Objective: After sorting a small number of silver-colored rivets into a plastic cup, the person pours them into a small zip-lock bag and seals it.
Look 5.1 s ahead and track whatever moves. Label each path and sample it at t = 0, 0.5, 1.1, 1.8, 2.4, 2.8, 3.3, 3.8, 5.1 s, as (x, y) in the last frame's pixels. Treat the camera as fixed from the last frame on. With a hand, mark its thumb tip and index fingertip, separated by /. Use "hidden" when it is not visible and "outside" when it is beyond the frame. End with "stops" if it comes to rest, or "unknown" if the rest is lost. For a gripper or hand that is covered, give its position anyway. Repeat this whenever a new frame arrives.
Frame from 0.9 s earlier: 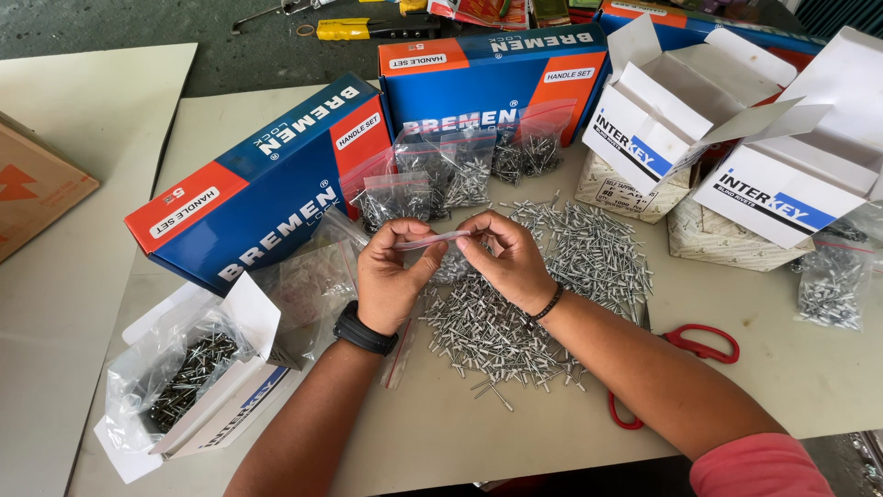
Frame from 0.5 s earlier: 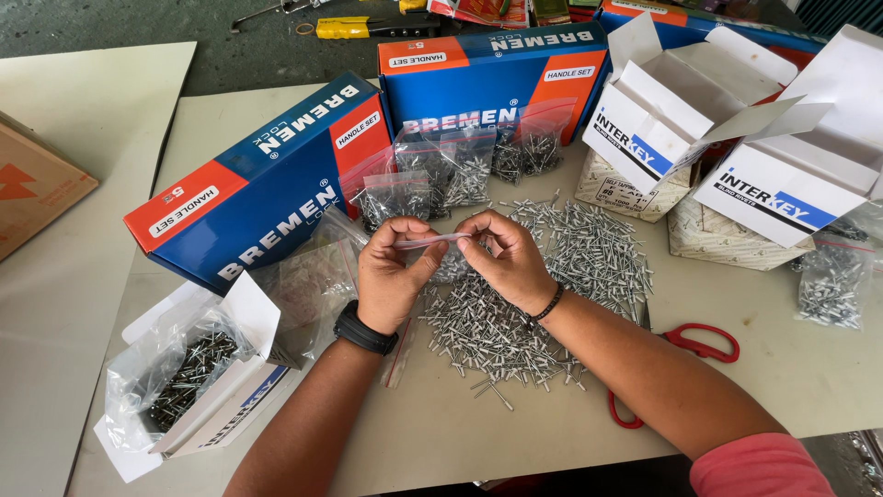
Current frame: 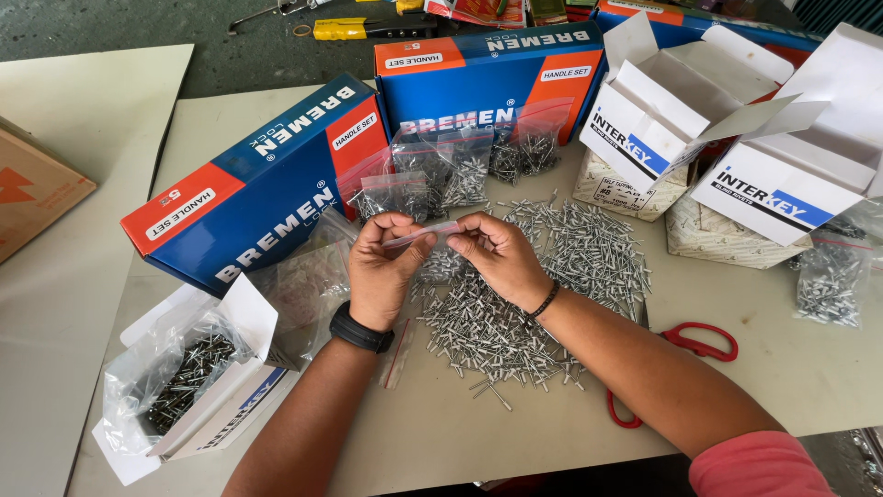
left hand: (437, 237)/(411, 222) (435, 233)/(433, 236) (446, 241)/(440, 240) (446, 243)/(442, 244) (445, 245)/(441, 246) (444, 245)/(437, 245) (440, 244)/(434, 239) (435, 241)/(427, 237) (439, 241)/(435, 241)
right hand: (455, 240)/(452, 233) (456, 234)/(448, 228) (457, 235)/(449, 233) (455, 240)/(450, 237) (465, 242)/(455, 243) (457, 236)/(445, 233) (459, 228)/(451, 227) (472, 224)/(464, 220) (478, 212)/(465, 215)

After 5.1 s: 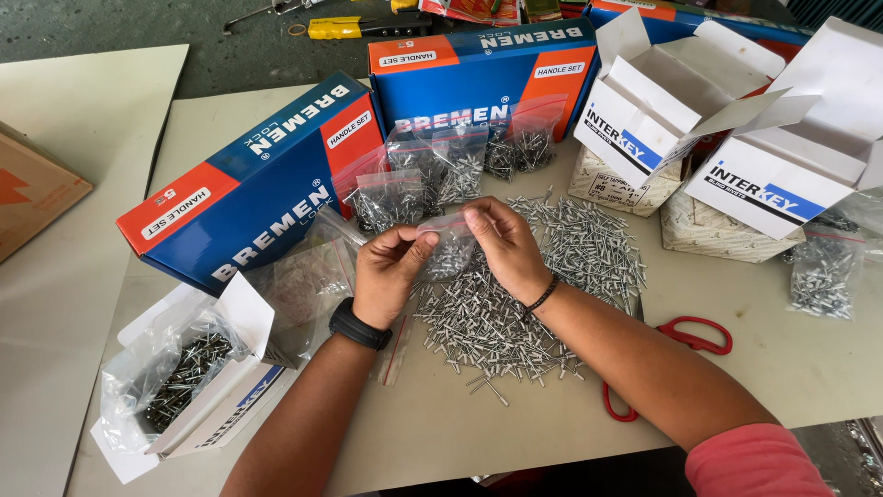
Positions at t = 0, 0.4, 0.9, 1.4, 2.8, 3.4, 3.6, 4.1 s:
left hand: (434, 238)/(431, 238) (426, 233)/(426, 236) (443, 247)/(436, 239) (442, 248)/(436, 242) (427, 241)/(426, 236) (429, 239)/(427, 236) (437, 243)/(434, 239) (412, 226)/(419, 232)
right hand: (473, 209)/(460, 212) (459, 227)/(455, 211) (450, 239)/(445, 232) (453, 242)/(449, 236) (453, 236)/(453, 228) (451, 237)/(453, 228) (449, 245)/(447, 235) (463, 214)/(441, 211)

